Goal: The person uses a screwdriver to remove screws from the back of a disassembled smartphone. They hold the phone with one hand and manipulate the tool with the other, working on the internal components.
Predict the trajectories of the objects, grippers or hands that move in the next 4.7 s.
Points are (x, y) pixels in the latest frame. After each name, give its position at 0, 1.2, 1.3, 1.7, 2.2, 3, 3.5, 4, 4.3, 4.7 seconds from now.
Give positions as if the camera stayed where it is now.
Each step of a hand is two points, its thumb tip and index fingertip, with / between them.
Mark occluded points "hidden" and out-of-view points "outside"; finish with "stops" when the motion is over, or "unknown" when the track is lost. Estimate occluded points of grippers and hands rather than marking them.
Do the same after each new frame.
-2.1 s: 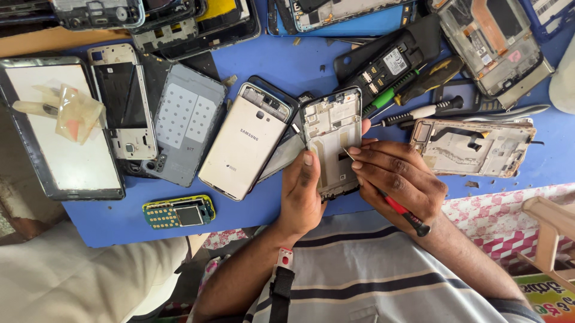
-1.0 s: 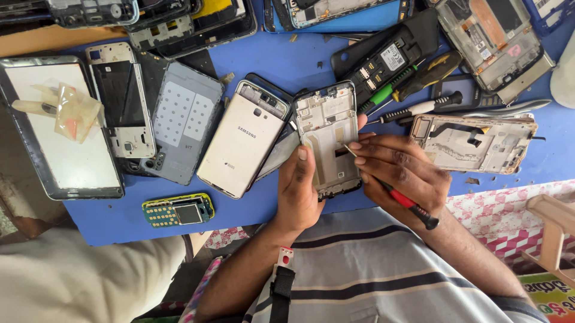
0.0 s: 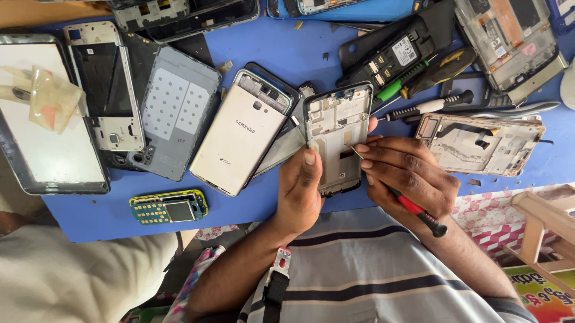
red and black screwdriver: (409, 205) (414, 201) (414, 200) (419, 201) (414, 204) (419, 200) (419, 203) (420, 201) (425, 200) (425, 199)
left hand: (309, 153)/(349, 132) (306, 150)/(351, 121) (306, 149)/(351, 121) (303, 145)/(353, 117) (305, 145)/(356, 117) (301, 145)/(354, 115) (306, 145)/(357, 117) stops
right hand: (368, 163)/(368, 161) (369, 167)/(368, 161) (370, 166)/(367, 160) (373, 162)/(372, 157) (374, 160)/(368, 159) (368, 164)/(384, 166) (369, 164)/(382, 166) stops

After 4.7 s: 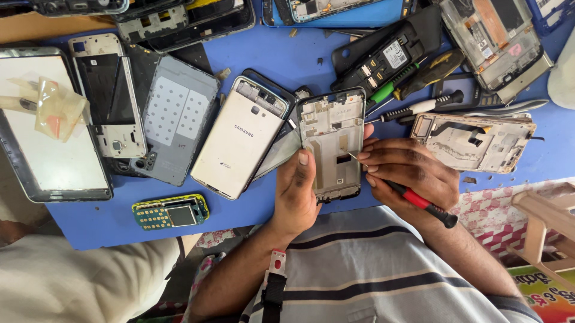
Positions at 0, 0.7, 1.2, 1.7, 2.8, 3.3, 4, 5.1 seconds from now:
gray smartphone chassis with black rim: (332, 145) (332, 144) (335, 144) (339, 142) (325, 156) (340, 147) stops
red and black screwdriver: (415, 198) (417, 199) (414, 199) (417, 201) (434, 218) (418, 203) (413, 200) (413, 199)
left hand: (300, 152)/(348, 124) (299, 152)/(349, 121) (303, 153)/(349, 123) (307, 157)/(349, 133) (311, 173)/(307, 154) (310, 150)/(340, 153) (313, 155)/(356, 131) (312, 153)/(353, 126)
right hand: (365, 167)/(374, 164) (366, 167)/(376, 165) (364, 166)/(373, 164) (364, 168)/(373, 163) (379, 215)/(386, 185) (361, 184)/(376, 171) (358, 173)/(370, 162) (359, 171)/(370, 160)

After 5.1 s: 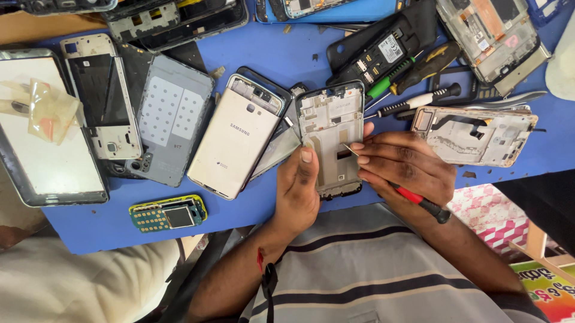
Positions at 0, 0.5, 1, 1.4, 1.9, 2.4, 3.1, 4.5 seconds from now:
left hand: (303, 150)/(346, 121) (308, 153)/(344, 133) (304, 149)/(349, 122) (307, 155)/(347, 125) (305, 155)/(345, 136) (309, 156)/(350, 126) stops

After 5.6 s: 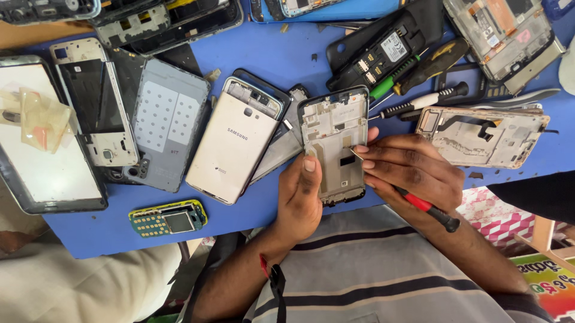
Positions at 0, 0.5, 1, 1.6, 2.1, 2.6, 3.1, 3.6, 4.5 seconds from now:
gray smartphone chassis with black rim: (336, 146) (334, 145) (321, 159) (327, 161) stops
red and black screwdriver: (418, 202) (457, 215) (465, 163) (429, 162) (429, 167) (426, 168) (425, 159) (423, 151) (428, 152)
left hand: (307, 160)/(350, 132) (302, 157)/(346, 119) (292, 172)/(332, 130) (300, 173)/(332, 152) (301, 174)/(333, 151) (301, 173)/(335, 153) (303, 175)/(337, 157) (302, 173)/(335, 155) (300, 172)/(333, 154)
right hand: (358, 175)/(370, 160) (411, 212)/(433, 171) (397, 173)/(496, 124) (371, 154)/(494, 166) (371, 157)/(501, 182) (369, 158)/(493, 182) (365, 149)/(477, 169) (365, 149)/(457, 148) (370, 148)/(480, 150)

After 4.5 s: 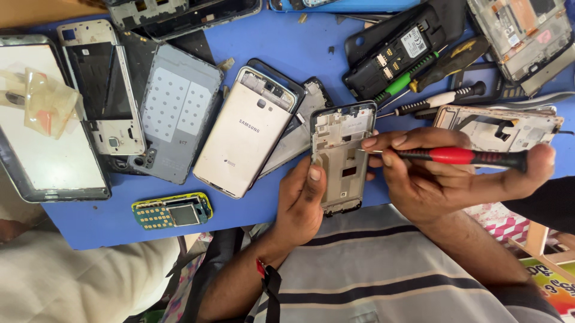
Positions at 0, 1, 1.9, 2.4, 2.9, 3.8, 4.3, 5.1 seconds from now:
red and black screwdriver: (450, 156) (445, 160) (443, 159) (447, 151) (443, 161) (441, 159) (436, 159) (436, 157)
right hand: (385, 149)/(511, 156) (382, 155)/(478, 158) (383, 150)/(494, 163) (389, 147)/(491, 145) (382, 149)/(506, 171) (376, 152)/(486, 163) (374, 153)/(474, 164) (376, 152)/(482, 156)

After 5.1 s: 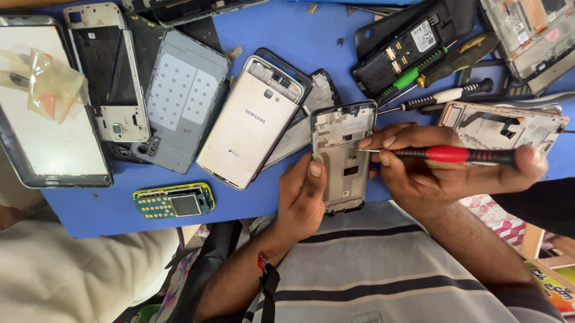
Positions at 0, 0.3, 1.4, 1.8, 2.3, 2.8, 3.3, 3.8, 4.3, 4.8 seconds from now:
red and black screwdriver: (447, 154) (451, 147) (456, 156) (451, 155) (450, 154) (449, 157) (466, 155) (466, 160) (455, 165) (456, 163)
left hand: (314, 165)/(343, 155) (312, 164)/(342, 150) (320, 168)/(347, 158) (320, 166)/(345, 161) (319, 167)/(344, 160) (317, 168)/(343, 160) (317, 167)/(341, 164) (318, 164)/(341, 171) (314, 167)/(335, 176) (312, 165)/(327, 181)
right hand: (383, 148)/(496, 154) (387, 147)/(510, 141) (386, 146)/(506, 156) (382, 144)/(500, 157) (379, 146)/(489, 153) (381, 148)/(400, 136) (398, 148)/(540, 162) (395, 152)/(530, 167) (387, 153)/(410, 141) (389, 157)/(489, 151)

